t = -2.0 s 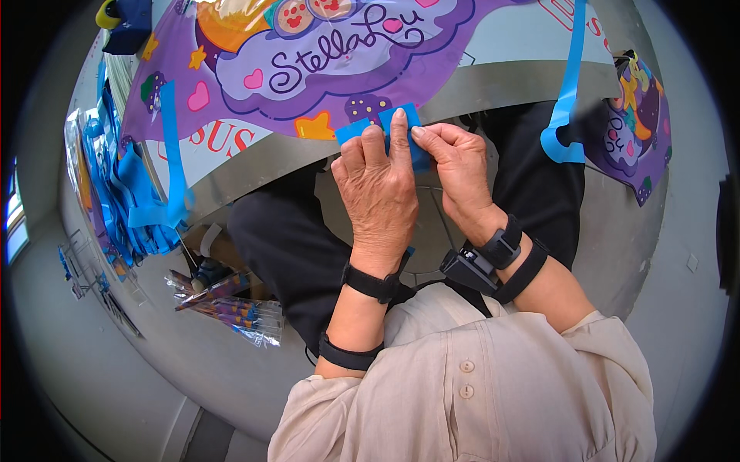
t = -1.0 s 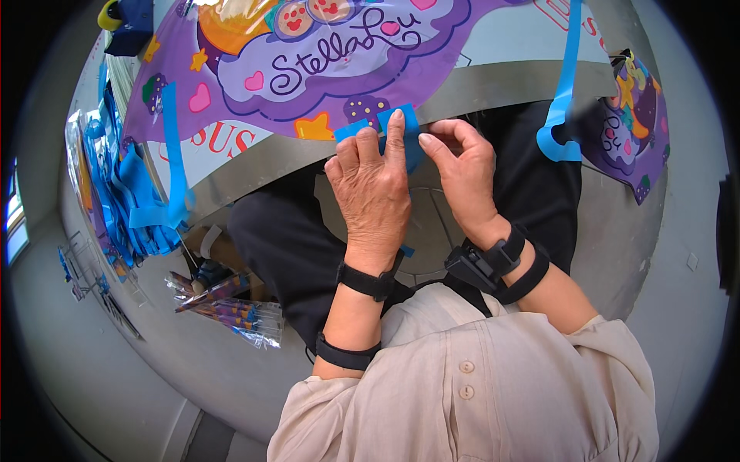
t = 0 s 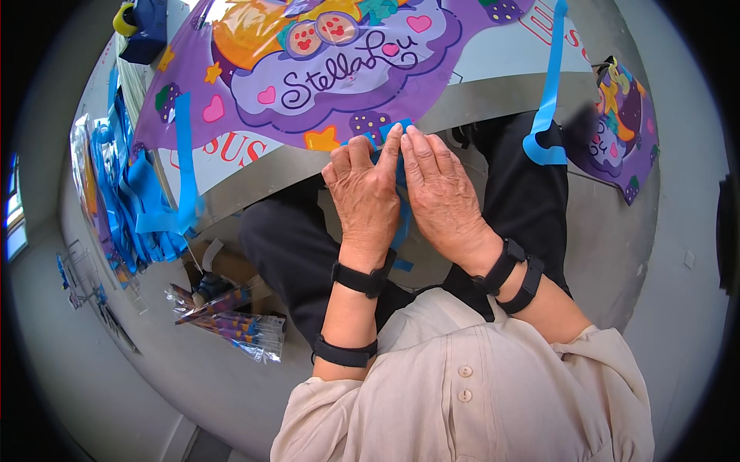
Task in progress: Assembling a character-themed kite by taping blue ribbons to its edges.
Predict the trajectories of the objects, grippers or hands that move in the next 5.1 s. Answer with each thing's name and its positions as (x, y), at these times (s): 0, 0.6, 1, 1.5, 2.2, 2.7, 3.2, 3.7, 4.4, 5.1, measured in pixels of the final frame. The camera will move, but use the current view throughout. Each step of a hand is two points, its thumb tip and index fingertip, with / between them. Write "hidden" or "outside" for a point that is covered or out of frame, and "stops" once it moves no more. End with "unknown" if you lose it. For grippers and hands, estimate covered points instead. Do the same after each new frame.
blue tail ribbons: (401, 196) (402, 197) (401, 199) (402, 200) (402, 201) (402, 201) (379, 190) stops
left hand: (379, 168)/(398, 129) (376, 170)/(396, 128) (375, 168)/(396, 130) (375, 170)/(396, 130) (380, 170)/(396, 130) (378, 173)/(394, 130) (220, 154)/(219, 127) (124, 102)/(128, 100) (122, 41)/(119, 46) (147, 41)/(149, 36)

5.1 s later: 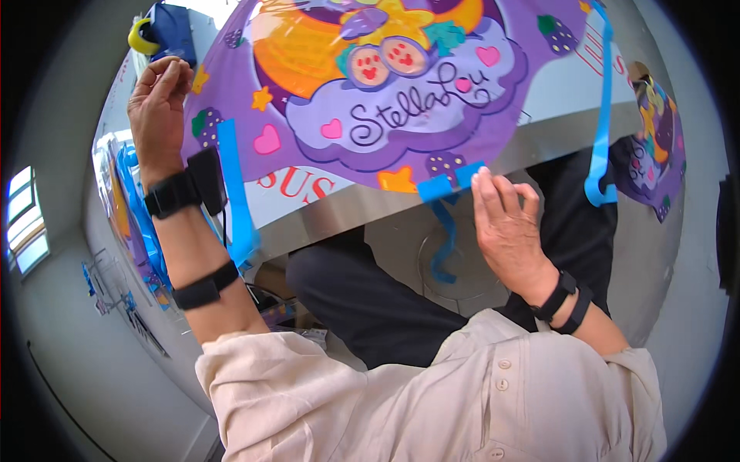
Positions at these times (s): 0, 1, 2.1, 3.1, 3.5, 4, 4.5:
purple cartoon kite: (384, 64) (384, 64) (384, 64) (384, 64) (384, 64) (378, 41) (380, 72)
left hand: (177, 64)/(179, 58) (463, 152)/(459, 150) (442, 146)/(452, 122) (232, 154)/(227, 138) (156, 112)/(162, 106) (190, 87)/(187, 87) (127, 134)/(121, 134)
right hand: (489, 221)/(484, 185) (481, 213)/(476, 178) (483, 203)/(479, 167) (514, 88)/(514, 64) outside outside unknown

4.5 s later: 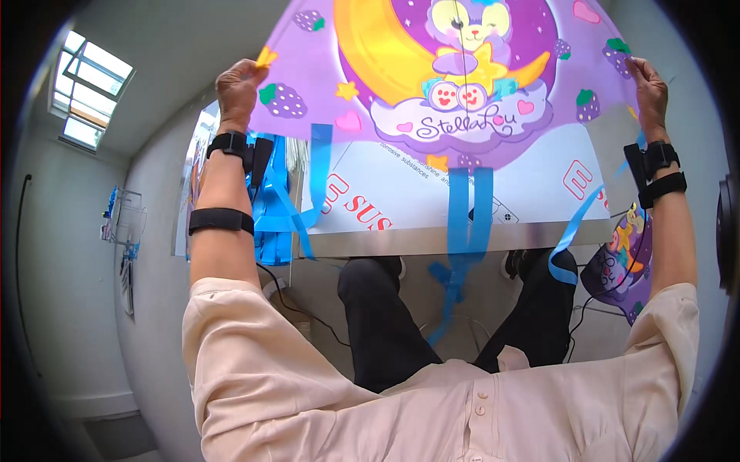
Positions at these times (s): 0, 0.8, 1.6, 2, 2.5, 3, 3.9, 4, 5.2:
purple cartoon kite: (453, 72) hidden (210, 289) (605, 426) hidden (682, 163) hidden hidden hidden
blue tail ribbons: (460, 248) (471, 302) (434, 382) (431, 370) (535, 406) (513, 326) (521, 353) (519, 351) (537, 343)
left hand: (271, 72)/(268, 69) (137, 129)/(146, 122) (282, 123)/(304, 112) (284, 125)/(310, 127) (542, 461)/(517, 248) (605, 324)/(593, 184) unknown

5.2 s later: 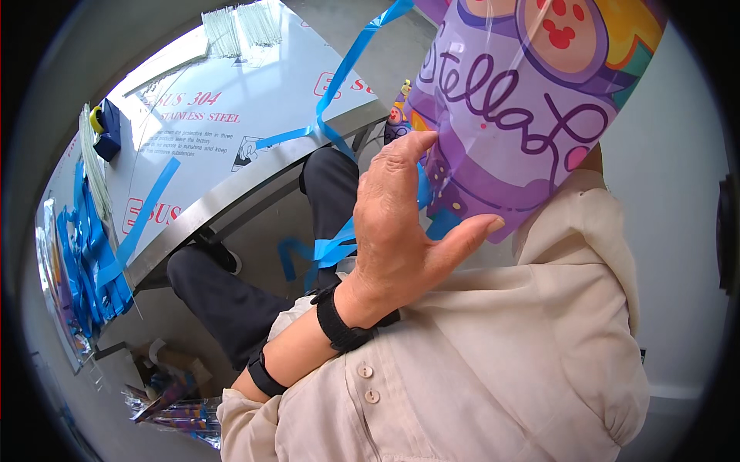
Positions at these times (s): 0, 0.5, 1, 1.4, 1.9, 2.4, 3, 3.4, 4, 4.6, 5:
purple cartoon kite: (526, 98) (514, 71) (351, 47) (256, 50) (227, 104) (235, 137) (230, 135) (227, 132) (224, 139) (224, 140) (230, 135)
blue tail ribbons: (333, 248) (316, 256) (273, 224) (221, 259) (206, 273) (270, 263) stops
left hand: (482, 215)/(434, 137) (424, 201)/(422, 172) (231, 162)/(245, 151) (123, 203)/(118, 197) (134, 227)/(135, 227) (177, 236)/(177, 241) (189, 231)/(185, 238) (188, 232)/(183, 241) stops
right hand: outside outside outside outside (347, 46)/(348, 49) (299, 94)/(304, 92) (199, 206)/(181, 180) (191, 182)/(184, 150) (184, 109)/(194, 84) (234, 77)/(249, 65) (325, 96)/(330, 96)

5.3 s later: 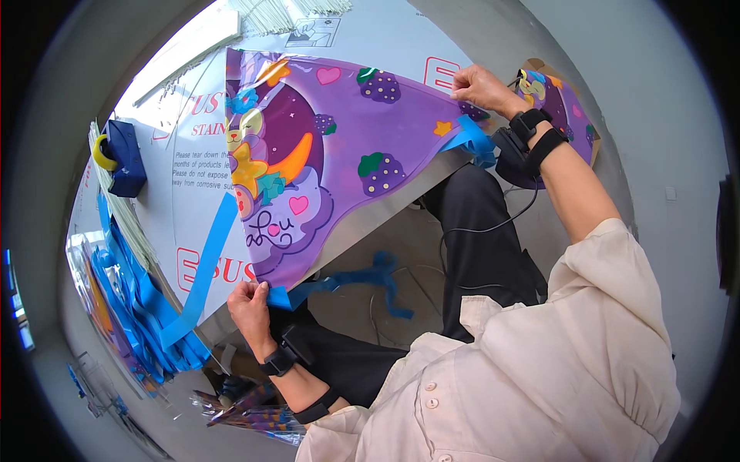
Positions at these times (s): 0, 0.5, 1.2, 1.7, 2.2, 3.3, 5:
purple cartoon kite: (318, 144) (320, 147) (323, 148) (315, 161) (352, 133) (455, 399) hidden
blue tail ribbons: (364, 277) (364, 277) (364, 277) (364, 277) (374, 295) (483, 402) (380, 289)
left hand: (263, 284)/(258, 295) (260, 284)/(257, 294) (257, 284)/(255, 295) (247, 289)/(247, 297) (289, 308)/(284, 315) unknown
right hand: (450, 97)/(456, 93) (453, 110)/(457, 111) (457, 114)/(457, 105) (456, 123)/(459, 117) (527, 57)/(516, 47) unknown

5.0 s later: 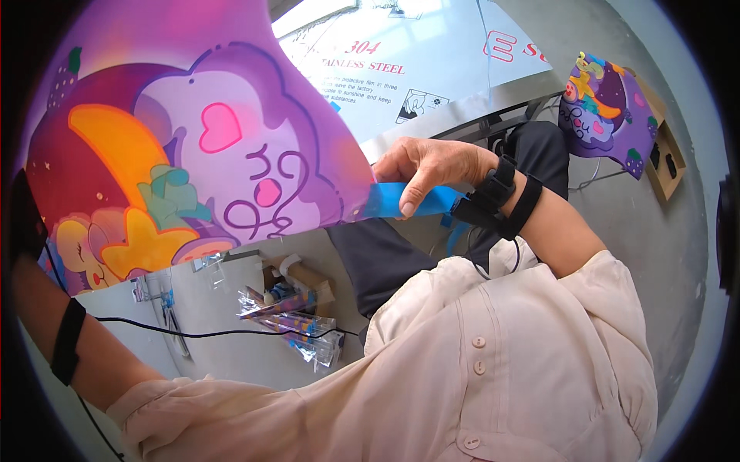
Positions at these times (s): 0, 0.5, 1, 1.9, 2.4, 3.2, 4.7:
purple cartoon kite: hidden hidden hidden (364, 115) (364, 121) (362, 91) (358, 90)
blue tail ribbons: (428, 202) (398, 205) (493, 117) (606, 101) (592, 100) (614, 41) (394, 152)
right hand: (405, 216)/(374, 202) (362, 232)/(336, 198) (544, 114)/(527, 95) (641, 75)/(640, 65) (619, 73)/(622, 68) (623, 14)/(628, 12) (469, 57)/(447, 54)

